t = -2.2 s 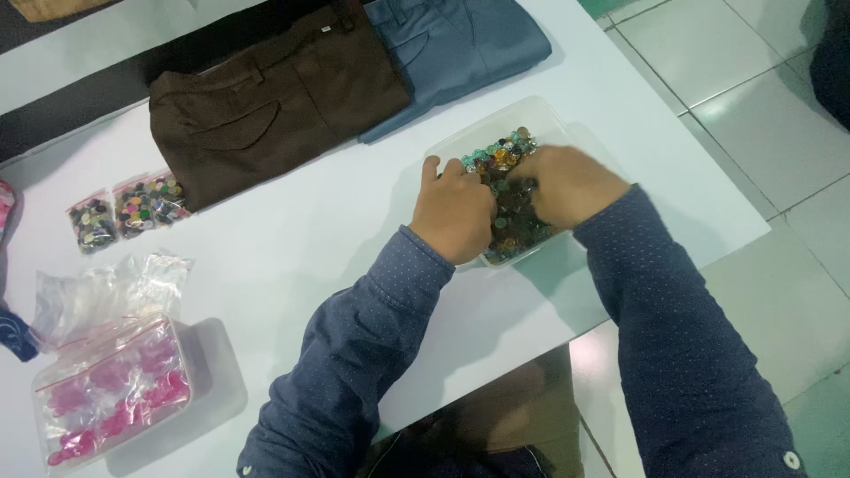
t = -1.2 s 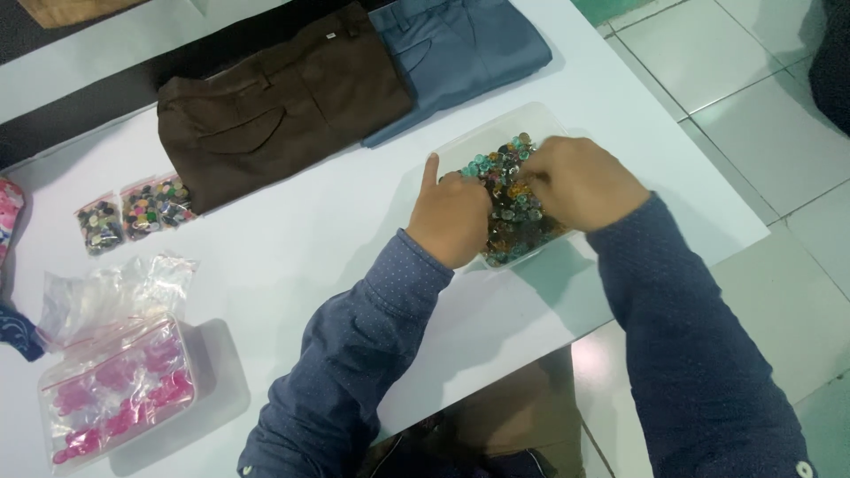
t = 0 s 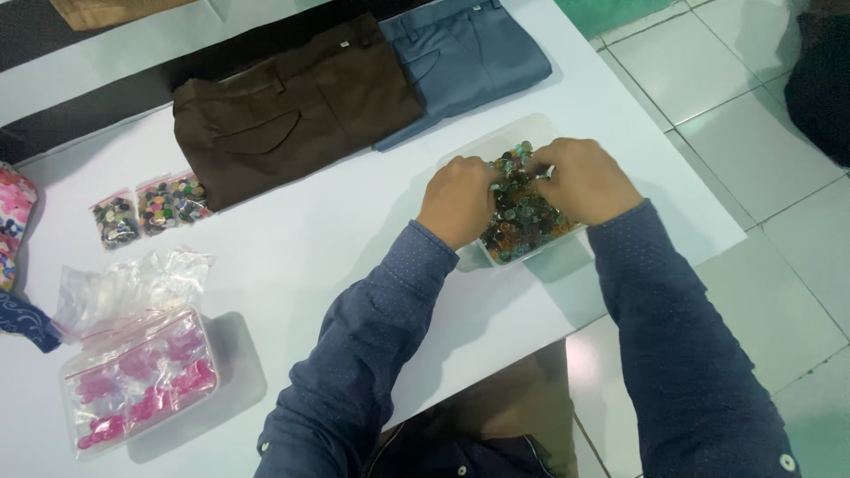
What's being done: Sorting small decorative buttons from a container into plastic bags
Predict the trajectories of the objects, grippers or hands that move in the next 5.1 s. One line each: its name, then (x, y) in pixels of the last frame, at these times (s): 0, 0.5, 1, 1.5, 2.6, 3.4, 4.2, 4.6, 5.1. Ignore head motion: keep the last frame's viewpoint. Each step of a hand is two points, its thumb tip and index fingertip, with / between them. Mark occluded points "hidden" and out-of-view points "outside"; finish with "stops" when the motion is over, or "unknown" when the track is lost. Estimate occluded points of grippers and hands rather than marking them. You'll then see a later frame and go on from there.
left hand: (483, 190)/(492, 183) (471, 191)/(482, 183) (469, 187)/(482, 179) (466, 186)/(476, 181) (470, 170)/(482, 162) (472, 181)/(484, 172) (474, 186)/(483, 176) (474, 188)/(484, 176) (476, 179)/(476, 170)
right hand: (541, 180)/(533, 169) (530, 188)/(525, 174) (525, 183)/(511, 177) (515, 186)/(507, 186) (529, 197)/(527, 188) (538, 198)/(525, 196) (553, 184)/(542, 177) (532, 190)/(528, 183) (502, 184)/(492, 169)

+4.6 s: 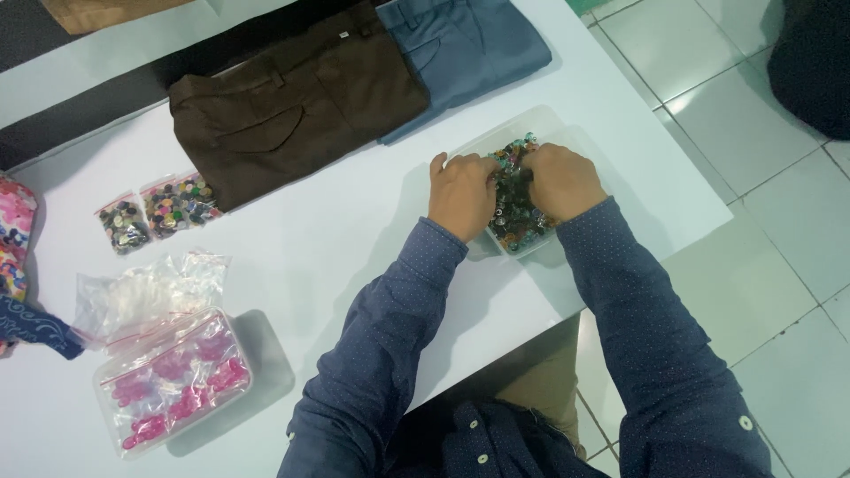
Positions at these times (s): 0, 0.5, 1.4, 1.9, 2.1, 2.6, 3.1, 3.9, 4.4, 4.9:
left hand: (487, 183)/(495, 172) (492, 178)/(493, 170) (331, 246)/(333, 237) (332, 249)/(337, 243) (333, 250)/(337, 247) (344, 246)/(338, 243) (412, 236)/(419, 228) (440, 197)/(462, 192) (447, 199)/(467, 190) (513, 172)/(519, 164)
right hand: (540, 182)/(535, 175) (518, 183)/(508, 169) (340, 242)/(337, 237) (341, 250)/(339, 240) (346, 248)/(339, 241) (362, 250)/(353, 234) (519, 221)/(505, 202) (505, 191)/(507, 185) (527, 171)/(519, 160) (527, 165)/(523, 150)

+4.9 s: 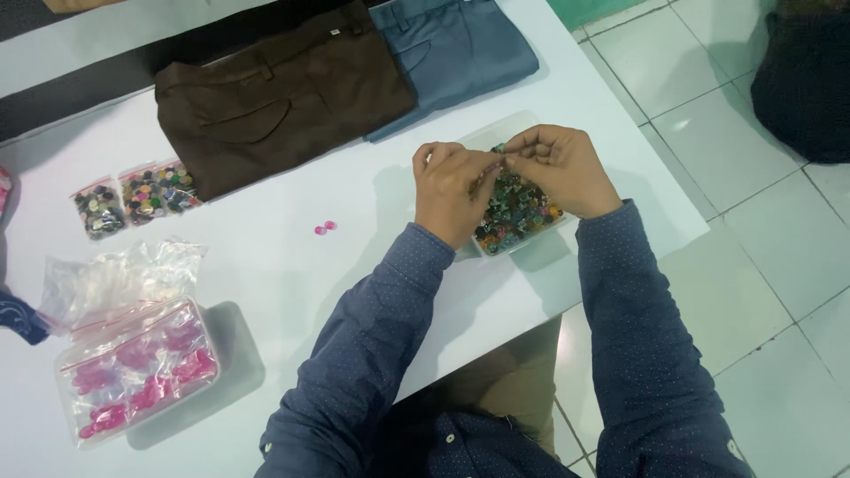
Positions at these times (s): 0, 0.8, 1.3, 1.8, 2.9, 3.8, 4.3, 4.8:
pink button: hidden hidden (393, 211) (314, 246) (313, 238) (328, 241) (335, 242) (335, 242)
pink button: (503, 161) (490, 167) (413, 208) (344, 247) (327, 232) (343, 239) stops
left hand: (494, 168)/(500, 160) (476, 172)/(482, 164) (393, 218)/(391, 206) (319, 253)/(313, 246) (316, 258)/(302, 235) (342, 259)/(337, 242) (469, 243)/(479, 226) (547, 206)/(546, 210)
right hand: (508, 162)/(505, 148) (494, 176)/(487, 162) (410, 218)/(401, 209) (341, 260)/(343, 253) (331, 251)/(323, 229) (367, 276)/(359, 256) (587, 230)/(561, 214) (600, 244)/(568, 221)

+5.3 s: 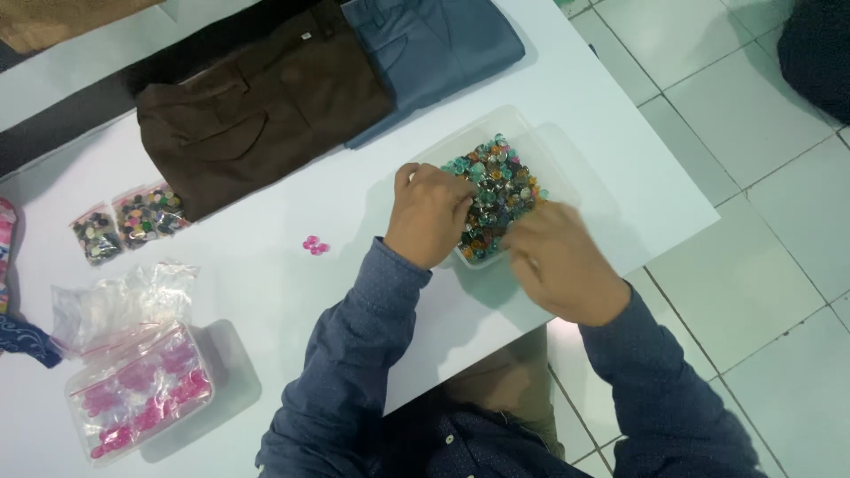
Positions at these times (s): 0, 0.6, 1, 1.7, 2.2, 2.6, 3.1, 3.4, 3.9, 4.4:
pink button: hidden hidden hidden hidden hidden hidden hidden hidden (327, 278) (305, 267)
pink button: hidden hidden hidden hidden hidden hidden (482, 194) (471, 200) (331, 280) (307, 269)
left hand: (465, 199)/(470, 195) (443, 199)/(450, 189) (457, 202)/(459, 196) (456, 224)/(463, 213) (452, 208)/(458, 200) (451, 206)/(458, 197) (472, 201)/(474, 183) (460, 209)/(460, 194) (336, 283)/(326, 277) (315, 273)/(308, 266)
right hand: (515, 248)/(506, 260) (517, 194)/(493, 174) (491, 210)/(482, 190) (505, 204)/(495, 200) (499, 216)/(488, 206) (498, 193)/(490, 185) (489, 200)/(479, 157) (470, 210)/(458, 170) (327, 284)/(312, 257) (311, 278)/(301, 257)

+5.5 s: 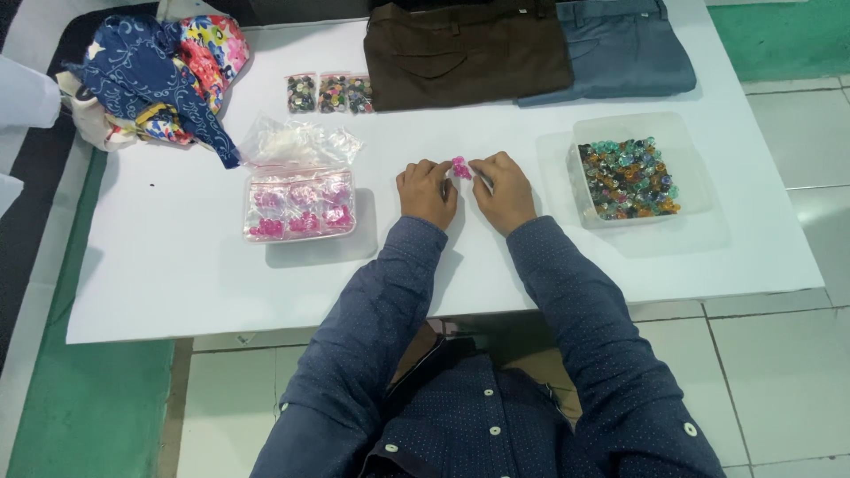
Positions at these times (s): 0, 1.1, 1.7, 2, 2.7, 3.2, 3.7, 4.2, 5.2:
left hand: (446, 184)/(450, 168) (529, 181)/(548, 166) (609, 181)/(606, 188) (605, 185)/(602, 192) (612, 203)/(600, 210) (588, 187)/(591, 187) (601, 177)/(608, 172) (603, 164)/(612, 159) (606, 156)/(614, 149)
right hand: (478, 177)/(470, 167) (597, 208)/(577, 189) (664, 202)/(660, 191) (667, 188)/(661, 177) (694, 186)/(665, 181) (651, 197)/(623, 191) (634, 157)/(636, 161) (642, 158)/(644, 154) (639, 171)/(631, 166)

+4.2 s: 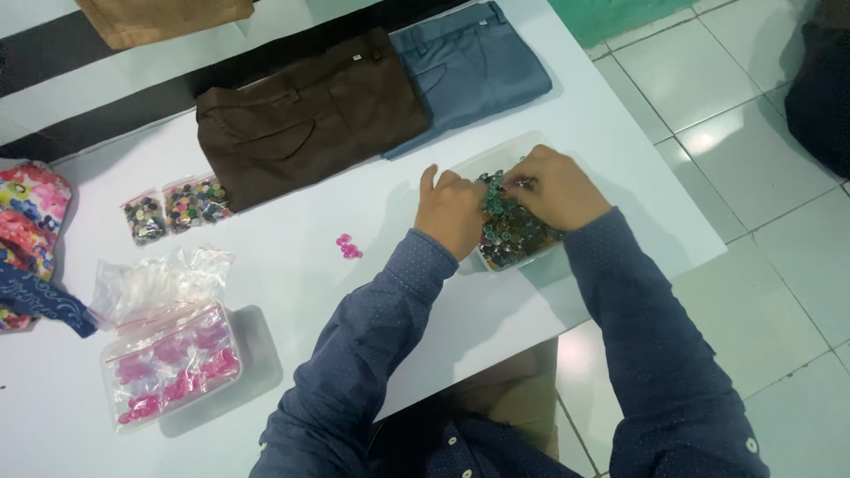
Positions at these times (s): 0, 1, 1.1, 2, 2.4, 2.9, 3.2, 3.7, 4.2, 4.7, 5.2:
pink button: hidden hidden hidden (367, 270) (348, 266) (351, 271) (351, 271) (351, 271) (351, 271) hidden hidden
left hand: (472, 207)/(480, 196) (470, 200)/(476, 190) (470, 200)/(477, 186) (338, 287)/(335, 280) (341, 283)/(340, 275) (328, 284)/(327, 264) (333, 283)/(333, 265) (324, 275)/(321, 250) (323, 295)/(316, 273) (164, 338)/(137, 335) (115, 312)/(98, 298)
right hand: (506, 190)/(508, 184) (509, 202)/(501, 197) (510, 193)/(503, 187) (364, 277)/(367, 272) (347, 280)/(348, 271) (352, 277)/(341, 264) (354, 271)/(340, 261) (355, 257)/(331, 243) (341, 263)/(330, 247) (206, 295)/(209, 276) (108, 308)/(87, 305)

